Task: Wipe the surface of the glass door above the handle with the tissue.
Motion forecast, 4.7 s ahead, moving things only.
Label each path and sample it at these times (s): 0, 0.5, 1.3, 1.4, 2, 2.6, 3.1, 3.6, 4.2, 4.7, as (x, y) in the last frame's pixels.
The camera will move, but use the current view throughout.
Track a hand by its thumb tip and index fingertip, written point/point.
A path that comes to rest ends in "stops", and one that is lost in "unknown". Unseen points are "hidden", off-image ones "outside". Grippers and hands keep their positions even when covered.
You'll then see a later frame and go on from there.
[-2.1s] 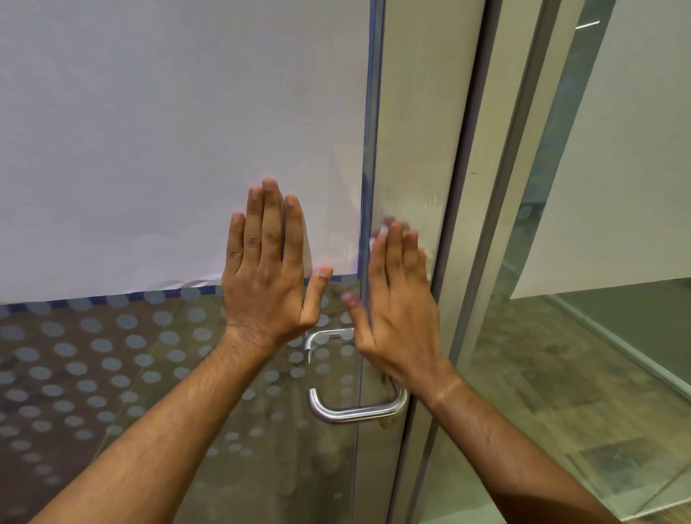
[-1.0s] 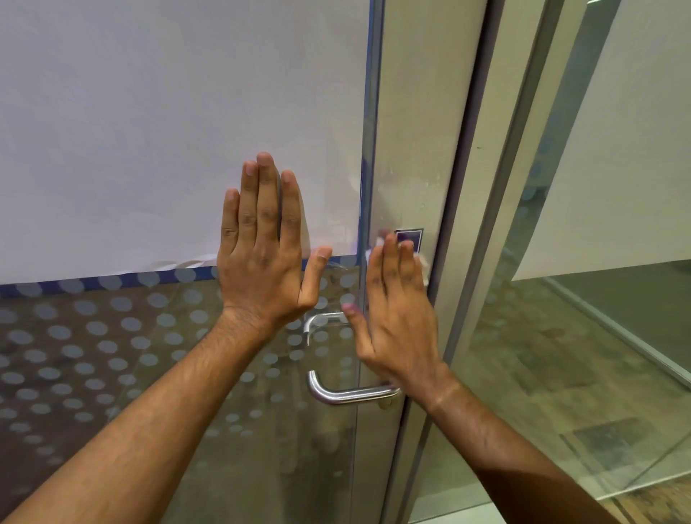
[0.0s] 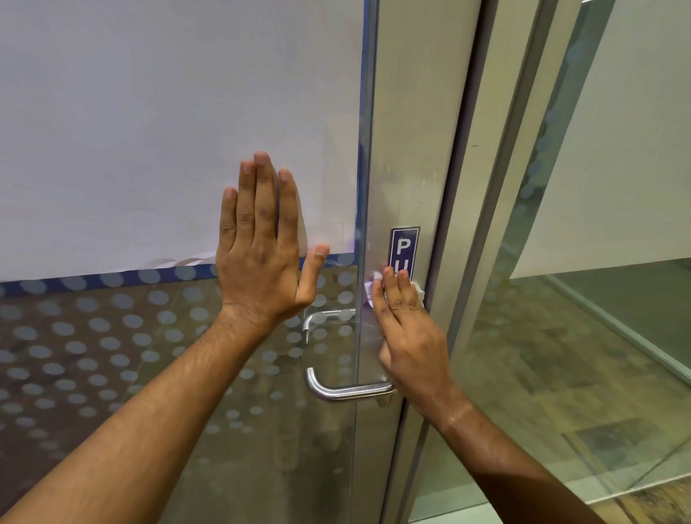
crumpled white tissue: (391, 290) (393, 272) (380, 293) (379, 303) (384, 319) (373, 310) (371, 283) (376, 272) (403, 300) (372, 306)
right hand: (396, 325)/(380, 276) (416, 287)/(413, 267) (360, 333)/(371, 286) (363, 349)/(367, 301) (365, 362)/(374, 312) (343, 356)/(371, 300) (333, 336)/(371, 283) (340, 319)/(380, 270) (350, 333)/(409, 295) (351, 364)/(368, 305)

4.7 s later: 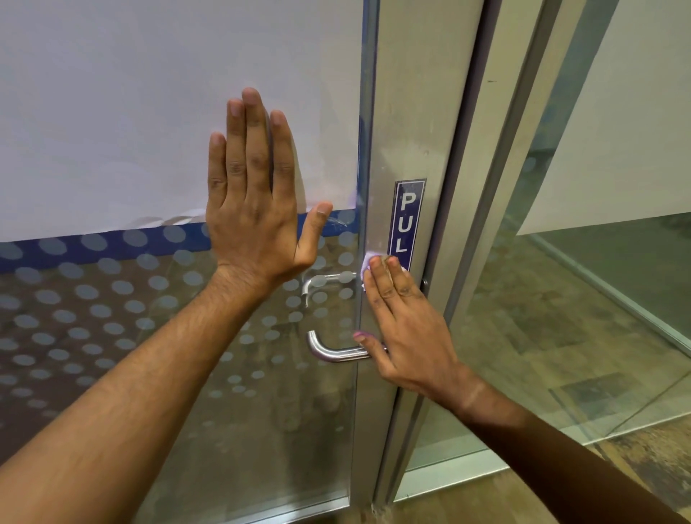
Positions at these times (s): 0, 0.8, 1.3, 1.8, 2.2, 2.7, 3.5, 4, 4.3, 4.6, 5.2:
crumpled white tissue: (375, 267) (380, 289) (388, 303) (385, 282) (384, 275) (393, 267) (382, 266) (375, 271) (374, 273) (385, 275) (383, 255)
right hand: (354, 325)/(370, 266) (391, 308)/(379, 286) (389, 292)/(378, 276) (383, 265)/(409, 263) (397, 287)/(399, 264) (393, 284)/(383, 260) (391, 309)/(372, 265) (362, 303)/(377, 262) (342, 291)/(380, 260) (314, 268)/(380, 251) (310, 271)/(377, 236)

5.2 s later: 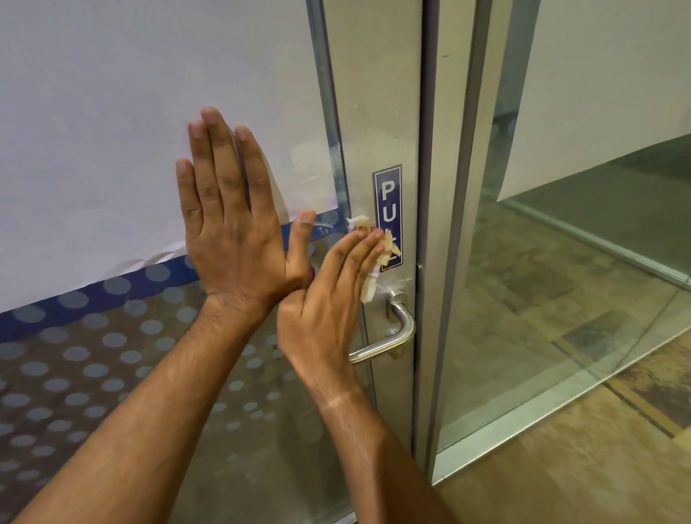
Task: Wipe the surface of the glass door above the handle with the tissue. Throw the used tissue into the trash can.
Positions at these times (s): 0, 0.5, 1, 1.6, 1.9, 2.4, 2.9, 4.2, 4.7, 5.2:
crumpled white tissue: (375, 248) (374, 257) (377, 276) (393, 244) (391, 186) (371, 254) (365, 275) outside outside outside
left hand: (304, 194)/(228, 123) (297, 191)/(226, 124) (294, 192)/(225, 122) (285, 190)/(226, 124) (289, 185)/(225, 128) (287, 193)/(230, 123) (295, 266)/(237, 197) outside outside outside
right hand: (306, 281)/(364, 232) (303, 297)/(365, 238) (316, 312)/(368, 252) (324, 227)/(383, 218) (311, 191)/(383, 162) (349, 296)/(353, 245) (373, 289)/(368, 257) outside outside outside

